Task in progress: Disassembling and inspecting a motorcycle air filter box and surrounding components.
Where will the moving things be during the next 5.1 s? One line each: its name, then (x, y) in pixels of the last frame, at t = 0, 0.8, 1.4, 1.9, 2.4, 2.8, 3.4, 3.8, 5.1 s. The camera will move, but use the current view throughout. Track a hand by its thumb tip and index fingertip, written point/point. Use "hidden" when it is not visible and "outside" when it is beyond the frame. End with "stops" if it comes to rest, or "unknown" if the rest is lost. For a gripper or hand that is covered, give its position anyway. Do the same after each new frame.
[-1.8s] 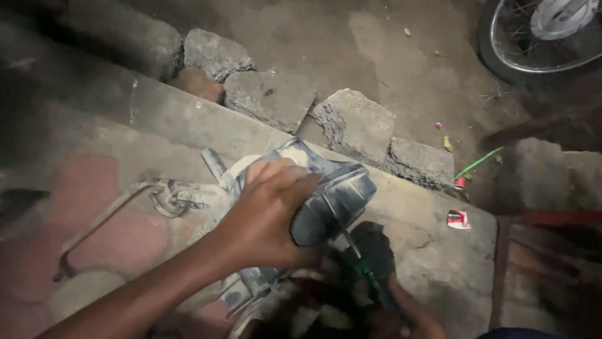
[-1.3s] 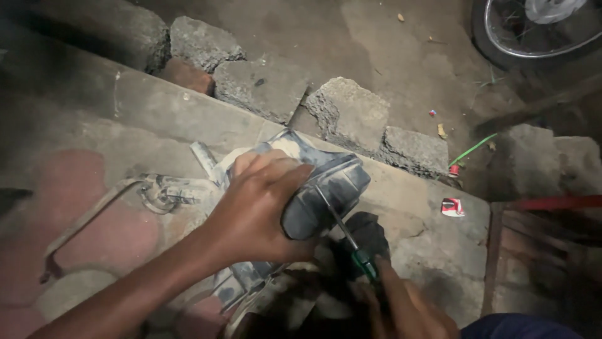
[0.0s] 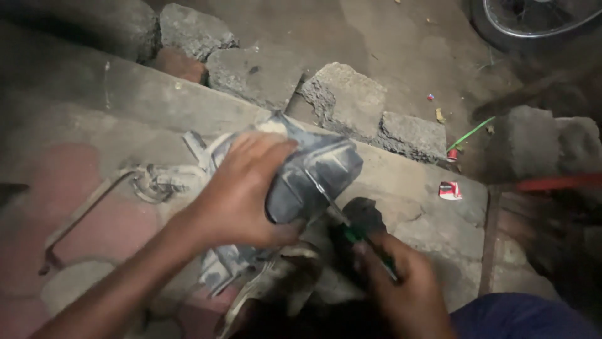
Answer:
dusty air filter box: (277, 184) (275, 182) (276, 182) (275, 174) (269, 174) (268, 175) (262, 178) (280, 184) (277, 173)
green-handled screwdriver: (353, 233) (351, 236) (346, 238) (351, 231) (347, 229) (350, 232) (347, 235) (350, 248) (346, 238)
left hand: (294, 227)/(295, 144) (297, 226)/(295, 144) (291, 230)/(294, 147) (294, 217)/(289, 141) (292, 221)/(282, 141) (294, 223)/(287, 147) (301, 228)/(284, 154) (290, 240)/(289, 161) (293, 228)/(284, 147)
right hand: (360, 254)/(361, 244) (356, 260)/(360, 235) (360, 258)/(358, 237) (354, 248)/(356, 228) (365, 243)/(349, 232) (354, 247)/(356, 221) (358, 222)/(334, 237) (350, 261)/(348, 215) (360, 249)/(346, 236)

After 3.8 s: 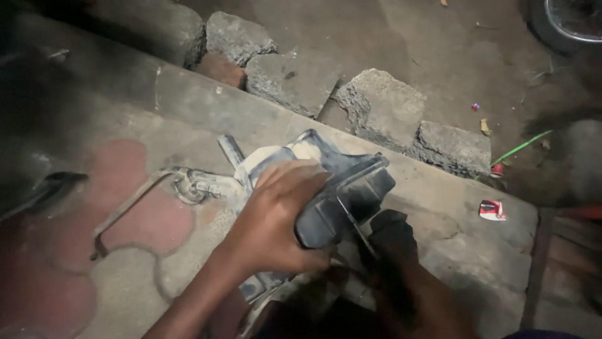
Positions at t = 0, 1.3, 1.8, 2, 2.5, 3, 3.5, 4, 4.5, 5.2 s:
dusty air filter box: (315, 198) (312, 187) (323, 185) (330, 186) (325, 152) (276, 178) (273, 186) (242, 196) (237, 190) (221, 195)
green-handled screwdriver: (380, 265) (376, 254) (372, 262) (371, 267) (438, 273) (421, 235) (410, 209) stops
metal bolt: hidden hidden hidden hidden (333, 226) (333, 226) (333, 226) (321, 188) (306, 145) (268, 173)
left hand: (322, 255)/(325, 175) (326, 243)/(321, 162) (331, 255)/(301, 180) (328, 251)/(289, 186) (312, 232)/(279, 158) (281, 234)/(251, 191) (280, 235)/(245, 194) (274, 255)/(254, 233) (259, 259)/(226, 228) (262, 239)/(179, 227)
right hand: (382, 280)/(381, 232) (393, 268)/(377, 254) (387, 276)/(366, 252) (388, 282)/(374, 263) (454, 279)/(441, 244) unknown

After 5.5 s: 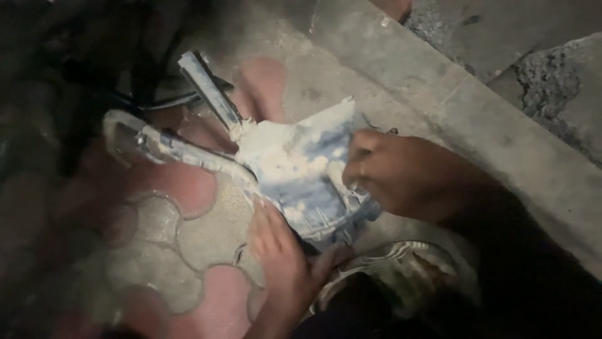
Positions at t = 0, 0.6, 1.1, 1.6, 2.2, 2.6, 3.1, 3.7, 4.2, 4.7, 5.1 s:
dusty air filter box: (303, 172) (301, 179) (304, 165) (302, 162) (303, 181) (324, 197) (323, 203) (327, 206) (327, 205) (332, 206) (331, 209)
metal bolt: (354, 186) (366, 181) (367, 136) (355, 128) (385, 130) (362, 94) (373, 97) (354, 113) (361, 108) (367, 103) (360, 114)
left hand: (335, 245)/(266, 203) (325, 248)/(268, 221) (294, 235)/(258, 195) (292, 231)/(241, 183) (303, 255)/(253, 218) (300, 263)/(287, 242) (301, 270)/(287, 248) (302, 272)/(288, 248) (304, 272)/(288, 246) (302, 270)/(292, 248) (303, 272)/(293, 251)
right hand: (363, 187)/(349, 186) (379, 180)/(366, 177) (383, 145)/(370, 131) (379, 143)/(371, 131) (395, 140)/(389, 128) (383, 105)/(375, 97) (395, 108)/(380, 103) (379, 118)/(369, 108) (356, 117)/(359, 117) (380, 113)/(375, 106) (394, 111)/(381, 106)

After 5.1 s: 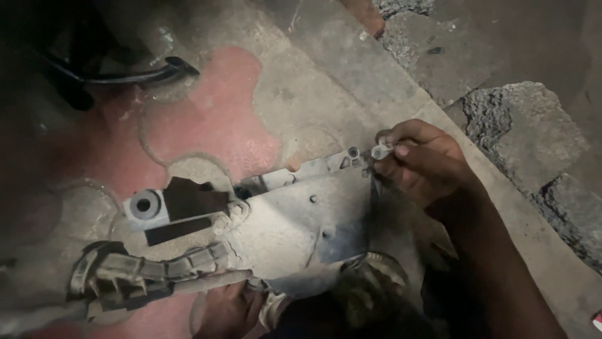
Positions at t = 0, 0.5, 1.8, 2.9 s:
metal bolt: (382, 150) (399, 142) (361, 151) (369, 146)
right hand: (405, 150)/(392, 142) (416, 136)/(405, 136) (371, 150)/(365, 131) (372, 160)/(357, 137)

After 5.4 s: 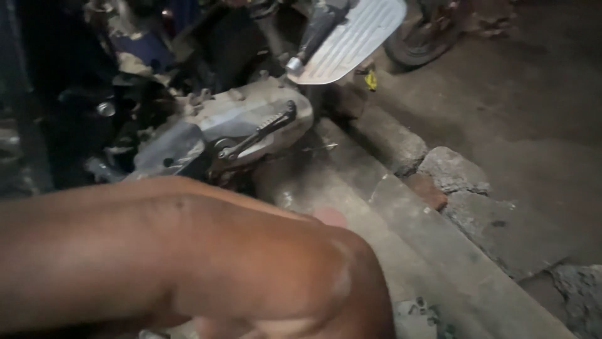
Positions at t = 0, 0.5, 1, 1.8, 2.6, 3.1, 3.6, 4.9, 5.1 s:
dusty air filter box: (414, 325) (414, 325) outside outside outside stops
metal bolt: hidden (288, 191) (378, 280) (470, 287) (461, 310) (456, 319) (451, 320) (440, 314) (443, 317)

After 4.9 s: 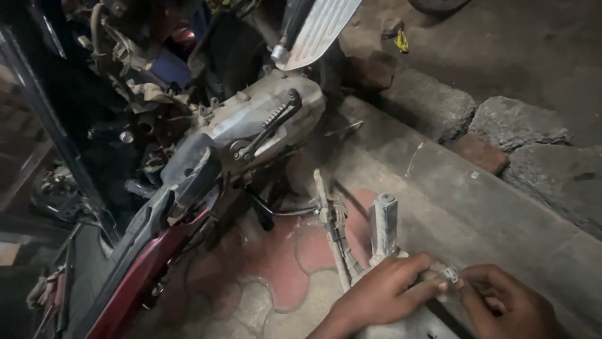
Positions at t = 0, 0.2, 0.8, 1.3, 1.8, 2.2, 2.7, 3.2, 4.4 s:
metal bolt: (450, 275) (450, 277) (447, 274) (445, 275) (442, 274) (442, 266) (431, 255) (427, 243) (428, 240)
left hand: (441, 290)/(431, 277) (442, 291)/(446, 279) (437, 290)/(440, 277) (437, 291)/(441, 275) (437, 289)/(436, 277) (432, 283)/(432, 267) (430, 266)/(430, 252) (433, 261)/(427, 245) (426, 252)/(434, 242)
right hand: (463, 295)/(465, 288) (463, 295)/(465, 292) (456, 284)/(463, 287) (456, 282)/(460, 272) (451, 299)/(448, 272) (451, 282)/(464, 260) (435, 276)/(438, 253) (426, 283)/(444, 252) (428, 283)/(441, 254)

